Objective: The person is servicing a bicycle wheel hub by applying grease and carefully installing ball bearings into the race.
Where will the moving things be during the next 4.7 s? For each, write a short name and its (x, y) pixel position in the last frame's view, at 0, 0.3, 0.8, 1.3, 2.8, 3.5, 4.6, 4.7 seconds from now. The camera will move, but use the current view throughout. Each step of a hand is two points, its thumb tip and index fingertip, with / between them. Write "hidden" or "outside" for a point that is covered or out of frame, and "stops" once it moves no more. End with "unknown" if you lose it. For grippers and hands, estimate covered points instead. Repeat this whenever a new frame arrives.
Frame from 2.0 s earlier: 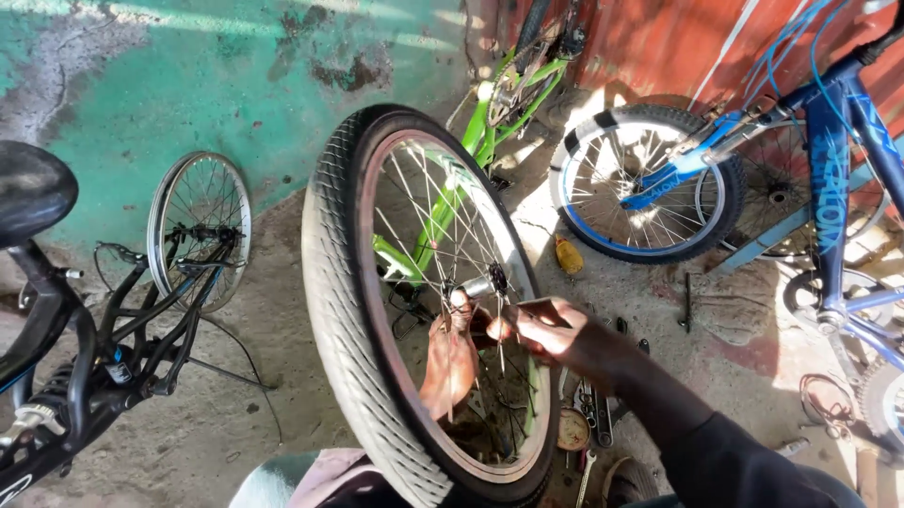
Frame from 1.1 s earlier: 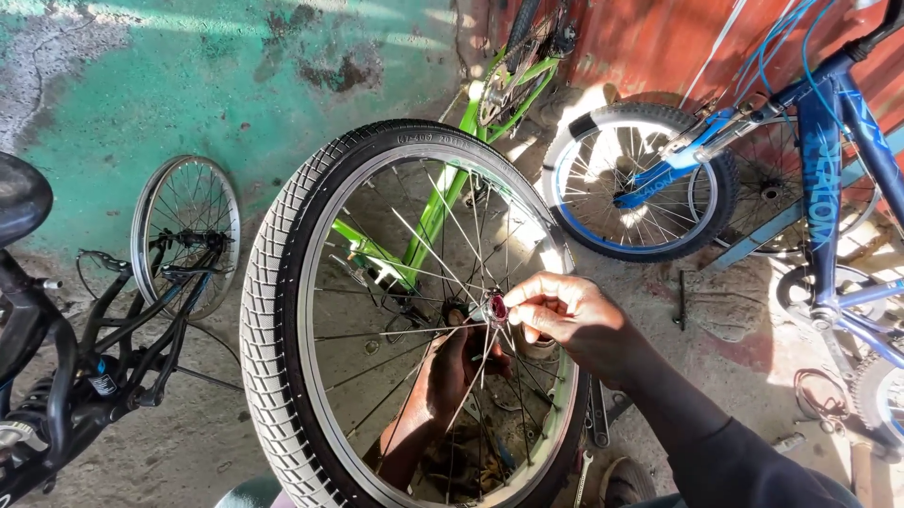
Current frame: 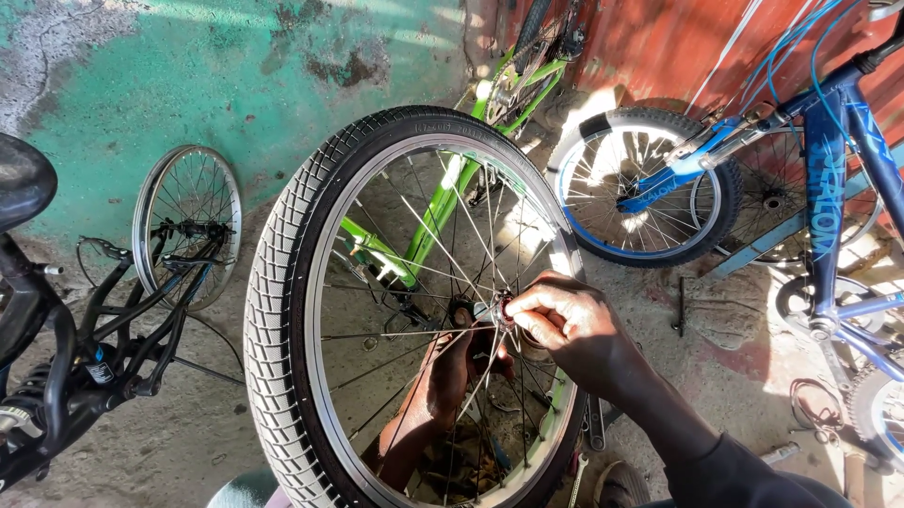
right hand: (520, 319)/(512, 318) (545, 322)/(530, 308) (569, 300)/(555, 284) (569, 293)/(551, 280) (572, 289)/(545, 291) (569, 306)/(543, 298) (523, 314)/(517, 302) (524, 319)/(517, 315)

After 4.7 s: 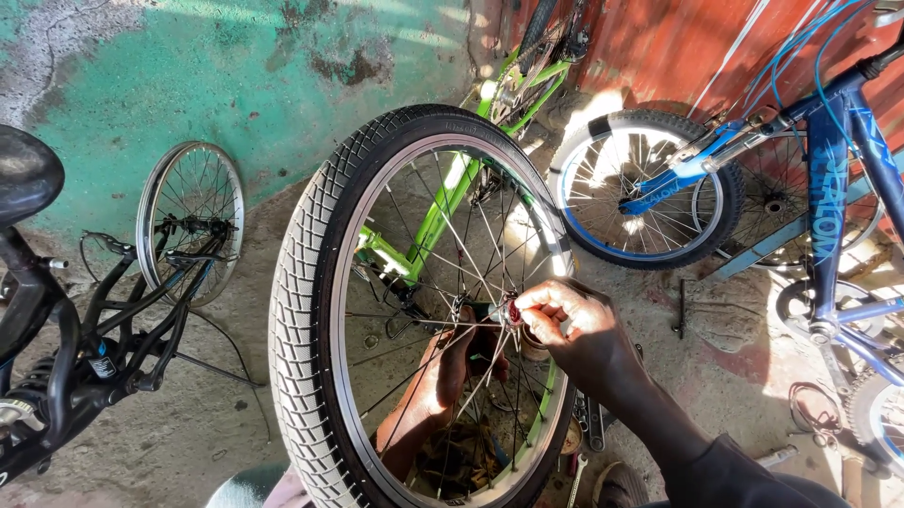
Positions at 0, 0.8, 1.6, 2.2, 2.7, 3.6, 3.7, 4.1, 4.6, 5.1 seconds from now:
bicycle wheel with black tire and silver rim: (431, 310) (425, 311) (429, 315) (428, 315) (432, 317) (436, 310) (439, 310) (435, 311) (432, 318) (517, 374)
left hand: (467, 318)/(503, 332) (461, 322)/(493, 328) (449, 307)/(510, 322) (449, 308)/(502, 322) (450, 306)/(501, 327) (456, 307)/(514, 333) (458, 308)/(513, 331) (455, 308)/(510, 335) (451, 306)/(500, 330) (514, 389)/(493, 423)
right hand: (528, 318)/(521, 314) (536, 329)/(521, 317) (543, 329)/(508, 305) (534, 334)/(506, 314) (530, 337)/(504, 320) (542, 340)/(511, 319) (540, 337)/(513, 321) (535, 332)/(516, 314) (523, 340)/(503, 318) (563, 285)/(523, 302)

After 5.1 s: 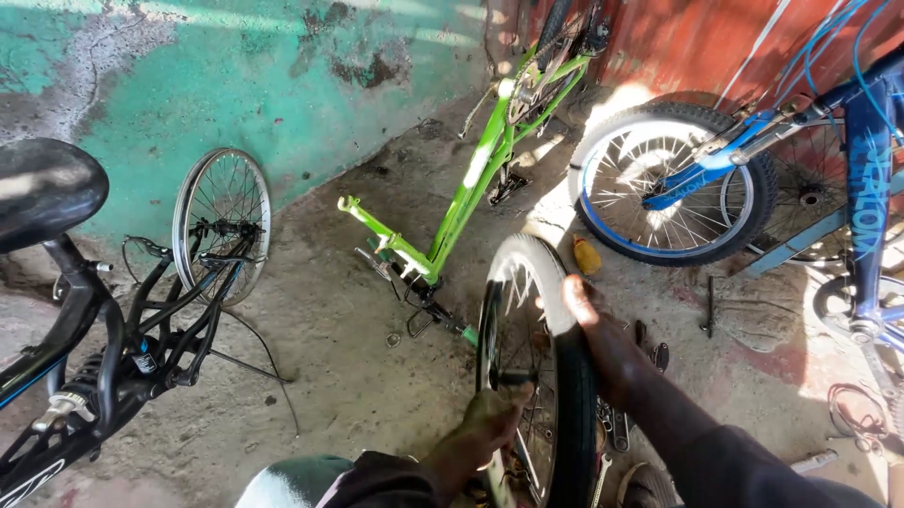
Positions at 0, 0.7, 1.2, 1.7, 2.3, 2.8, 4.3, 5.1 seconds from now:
bicycle wheel with black tire and silver rim: (534, 374) (501, 352) (484, 291) (566, 257) (477, 330) (321, 337) (357, 325) (357, 325)
left hand: (532, 389)/(510, 423) (492, 373)/(505, 378) (496, 321)/(529, 321) (344, 209)/(423, 228) (440, 322)/(413, 286) (350, 278)/(338, 289) (383, 321)/(339, 300) (556, 429)/(534, 402)
right hand: (578, 284)/(539, 301) (595, 271)/(568, 247) (685, 250)/(673, 267) (767, 198)/(753, 229) (573, 292)/(616, 216) (569, 325)/(587, 282) (604, 432)/(622, 440) (656, 471)/(691, 485)

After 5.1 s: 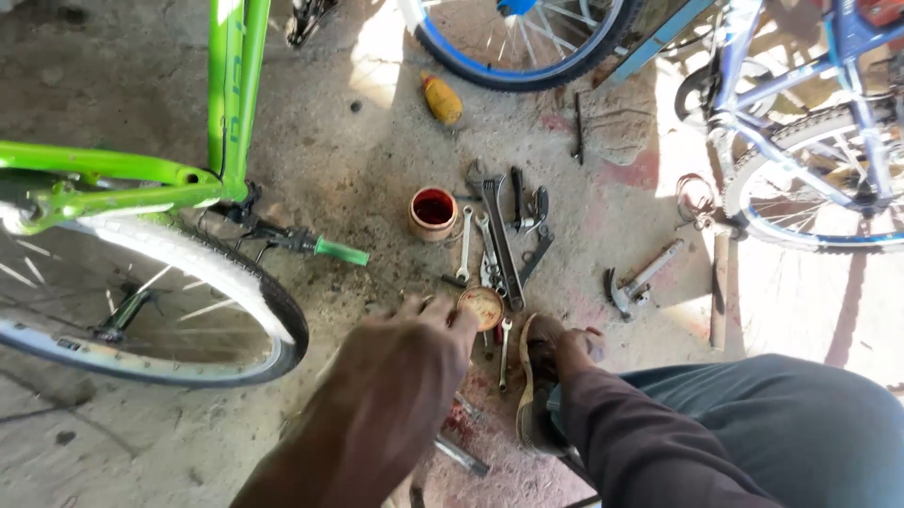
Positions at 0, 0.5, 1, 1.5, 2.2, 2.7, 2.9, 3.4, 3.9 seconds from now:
bicycle wheel with black tire and silver rim: (124, 303) (124, 303) (124, 303) (124, 303) (137, 287) (181, 381) (334, 357) outside (350, 210)
left hand: (425, 396)/(392, 361) (386, 380)/(426, 317) (375, 374)/(402, 317) (345, 317)/(331, 334) (336, 260)/(349, 252) outside unknown
right hand: (543, 317)/(573, 317) (562, 309)/(562, 312) (542, 269)/(539, 272) (397, 215)/(385, 197) (261, 243)/(254, 251) (186, 239)/(168, 229) (316, 186)/(282, 192) outside (592, 122)/(585, 115)

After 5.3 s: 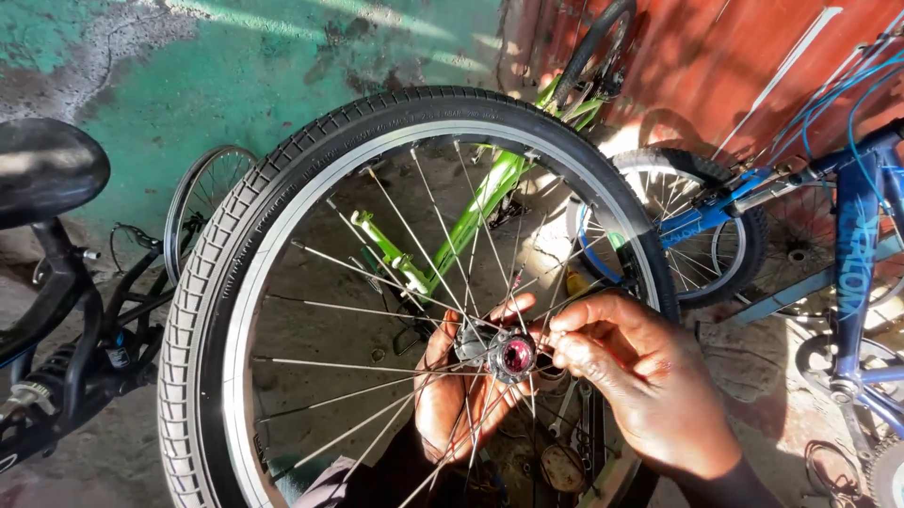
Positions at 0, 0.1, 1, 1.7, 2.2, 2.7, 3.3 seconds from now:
bicycle wheel with black tire and silver rim: (431, 325) (431, 322) (436, 326) (468, 326) (470, 315) (583, 253) (643, 228)
left hand: (452, 313)/(530, 299) (455, 315)/(532, 301) (454, 318)/(531, 305) (456, 315)/(540, 300) (457, 305)/(562, 296) (222, 255)/(355, 231) (378, 243)/(406, 245)
right hand: (568, 351)/(558, 332) (550, 359)/(543, 342) (547, 385)/(529, 366) (559, 416)/(559, 381) (521, 451)/(566, 345) (631, 319)/(703, 280) (620, 304)/(673, 285)

